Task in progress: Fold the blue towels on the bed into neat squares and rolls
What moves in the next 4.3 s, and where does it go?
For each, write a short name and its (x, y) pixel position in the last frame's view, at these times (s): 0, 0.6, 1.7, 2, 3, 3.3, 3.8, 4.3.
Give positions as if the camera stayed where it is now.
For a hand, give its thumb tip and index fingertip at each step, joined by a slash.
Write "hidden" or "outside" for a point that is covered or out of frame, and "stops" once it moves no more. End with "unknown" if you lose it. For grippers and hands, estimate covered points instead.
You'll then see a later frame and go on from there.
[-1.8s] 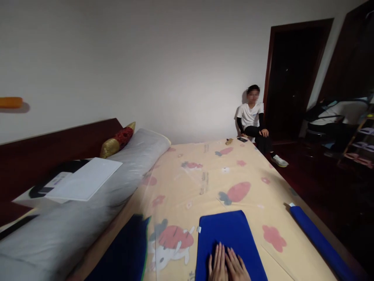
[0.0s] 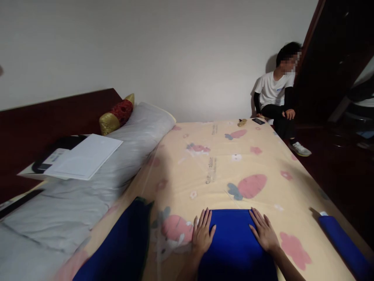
blue towel with white tag: (235, 250) (235, 250) (237, 263) stops
left hand: (213, 225)/(212, 211) (229, 265)/(232, 248) outside outside outside outside outside outside
right hand: (247, 225)/(247, 211) (240, 265)/(236, 247) outside outside outside outside outside outside

